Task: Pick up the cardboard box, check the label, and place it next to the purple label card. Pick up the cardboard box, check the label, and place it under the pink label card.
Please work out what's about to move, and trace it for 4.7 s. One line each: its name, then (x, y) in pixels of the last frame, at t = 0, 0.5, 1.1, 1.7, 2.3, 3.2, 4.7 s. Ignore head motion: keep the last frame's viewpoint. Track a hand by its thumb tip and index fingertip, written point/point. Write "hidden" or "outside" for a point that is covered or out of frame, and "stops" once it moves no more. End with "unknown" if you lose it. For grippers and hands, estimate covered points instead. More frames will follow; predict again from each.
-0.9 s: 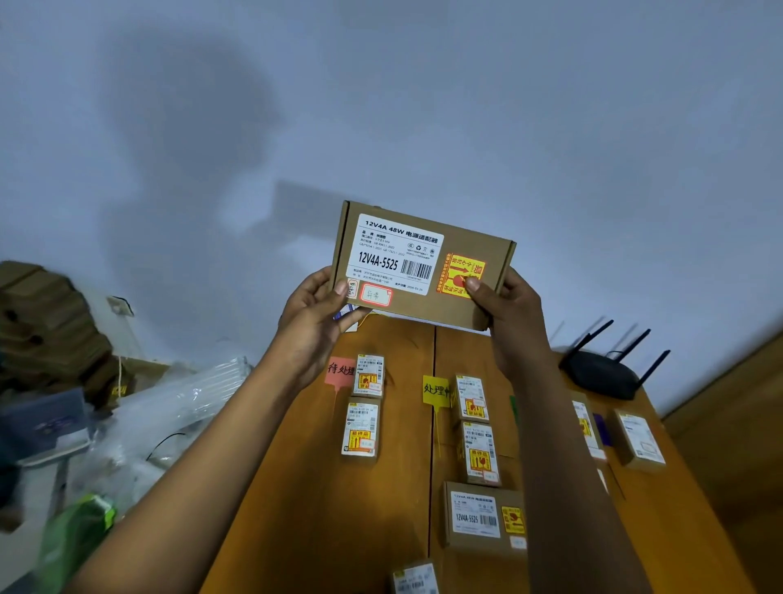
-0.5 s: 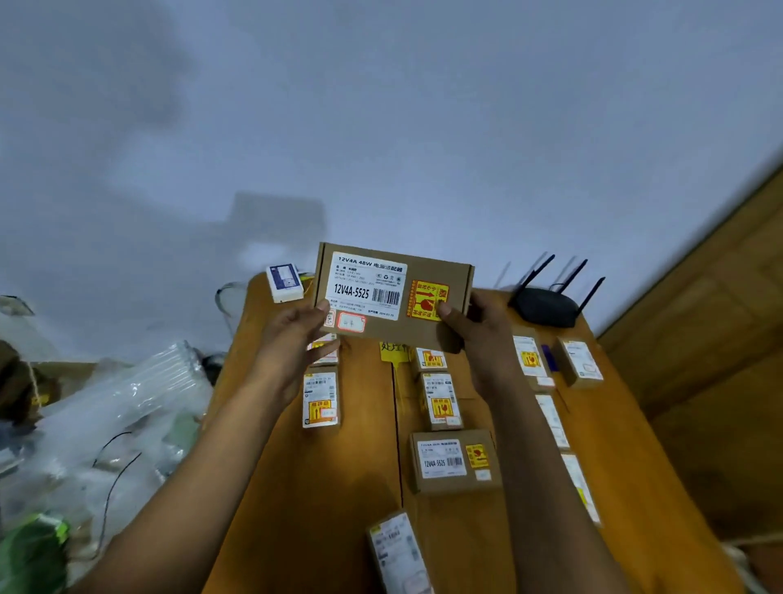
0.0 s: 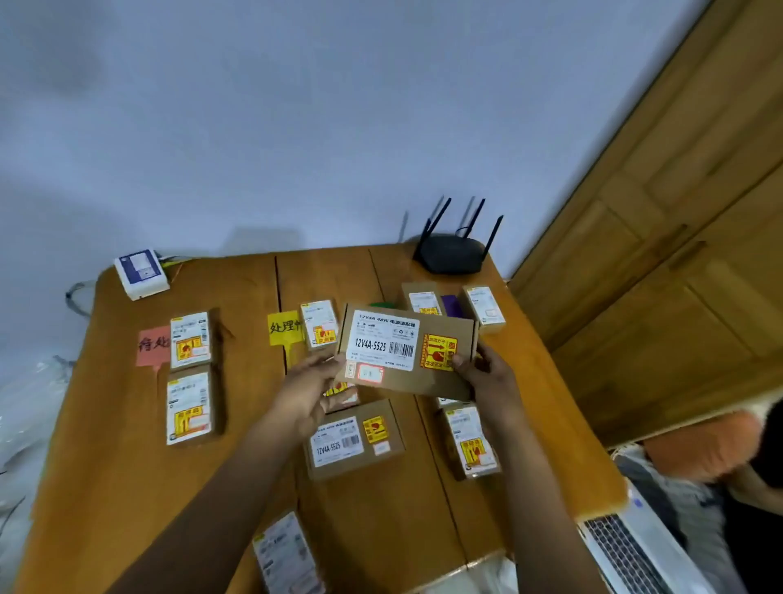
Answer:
wide flat cardboard box with 12V4A-5525 label: (407, 352) (525, 361) (514, 345) stops
small cardboard box with white label: (289, 560) (289, 560) (289, 560) (289, 560) (289, 560) (237, 341) (199, 339)
left hand: (341, 366)/(342, 357) (501, 371)/(500, 372) (504, 356)/(498, 351) (445, 342)/(441, 334) (258, 485)/(264, 483) (201, 418)/(191, 363) (172, 410)/(151, 356)
right hand: (454, 357)/(462, 336) (556, 358)/(558, 352) (535, 338)/(538, 336) (498, 333)/(500, 324) (335, 472)/(331, 462) (266, 404)/(244, 377) (241, 392)/(236, 355)

